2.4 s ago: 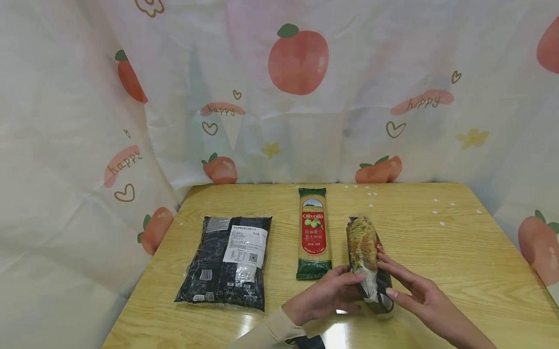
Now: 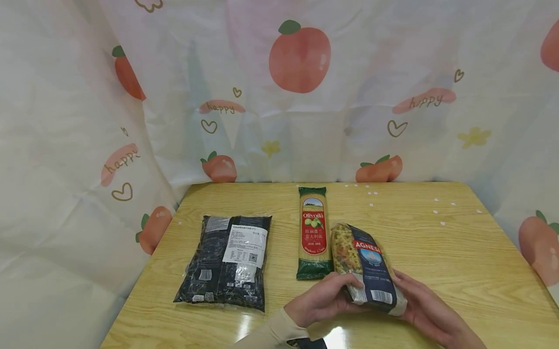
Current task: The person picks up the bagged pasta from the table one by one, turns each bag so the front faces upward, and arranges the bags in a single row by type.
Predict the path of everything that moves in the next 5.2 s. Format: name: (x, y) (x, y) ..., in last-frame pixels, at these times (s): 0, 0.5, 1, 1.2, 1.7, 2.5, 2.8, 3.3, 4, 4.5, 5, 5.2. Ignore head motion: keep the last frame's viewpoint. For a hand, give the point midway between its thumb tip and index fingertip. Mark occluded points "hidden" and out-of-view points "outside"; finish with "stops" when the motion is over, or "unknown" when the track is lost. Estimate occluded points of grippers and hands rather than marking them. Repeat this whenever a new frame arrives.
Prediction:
blue Agnesi bag of tricolor fusilli: (365, 267) (366, 268) (370, 270) (371, 271) (373, 270) (377, 258) (378, 252) (379, 243) (380, 234) stops
left hand: (375, 279) (378, 280) (373, 279) (369, 276) (368, 277) (372, 264) (374, 259) (374, 251) (373, 243) (373, 239) stops
right hand: (401, 274) (403, 273) (408, 272) (408, 271) (408, 269) (413, 261) (414, 255) (415, 245) (413, 234) stops

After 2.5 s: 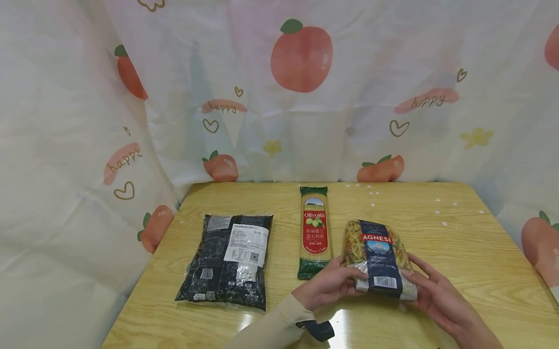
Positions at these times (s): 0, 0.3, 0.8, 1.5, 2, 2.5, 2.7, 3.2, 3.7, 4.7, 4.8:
blue Agnesi bag of tricolor fusilli: (378, 258) (379, 252) (381, 243) (382, 233) stops
left hand: (373, 264) (375, 259) (376, 251) (375, 243) (374, 239) (376, 239) (376, 238) (369, 238) (359, 233) (314, 225) (306, 224)
right hand: (415, 261) (415, 255) (416, 245) (415, 234) (413, 232) (413, 231) (413, 231) (419, 230) (422, 222) (388, 219) (382, 219)

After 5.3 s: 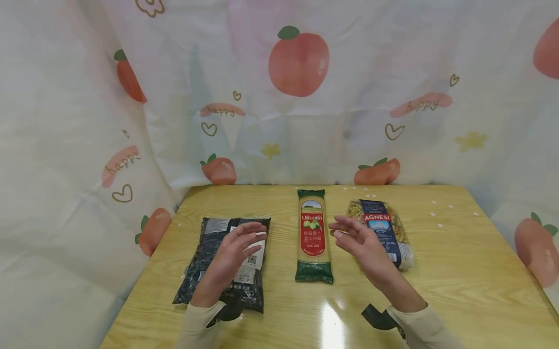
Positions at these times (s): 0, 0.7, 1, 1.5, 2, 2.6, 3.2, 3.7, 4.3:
black bag of penne pasta: (222, 263) (222, 263) (222, 263) (222, 263) (227, 264) (232, 264) (235, 264) stops
left hand: (269, 230) (218, 238) (201, 245) (198, 259) (203, 263) (209, 266) (213, 270) (212, 270) (205, 264)
right hand: (344, 226) (303, 248) (294, 257) (283, 268) (279, 270) (279, 265) stops

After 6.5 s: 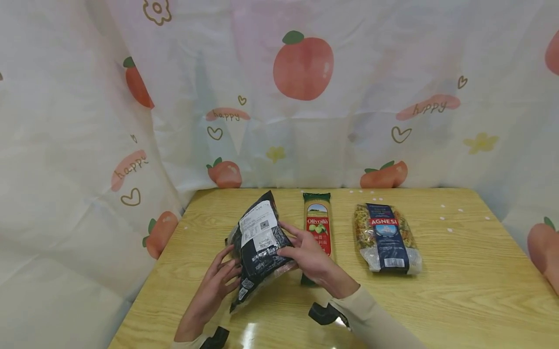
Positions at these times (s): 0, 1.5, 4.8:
black bag of penne pasta: (259, 246) (232, 244) (214, 280)
left hand: (244, 251) (226, 257) (201, 293)
right hand: (288, 235) (239, 251) (254, 263)

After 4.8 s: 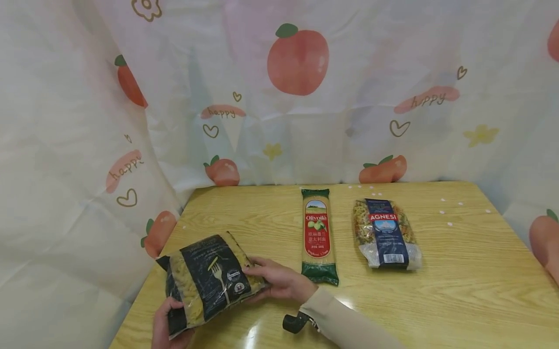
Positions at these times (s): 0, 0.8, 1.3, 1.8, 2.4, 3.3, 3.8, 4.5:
black bag of penne pasta: (212, 280) (214, 282) (223, 272) (229, 259) (241, 241) (251, 228) stops
left hand: (199, 293) (209, 292) (215, 280) (220, 267) (225, 251) (241, 235) stops
right hand: (252, 262) (256, 258) (264, 254) (271, 248) (281, 239) (290, 233) stops

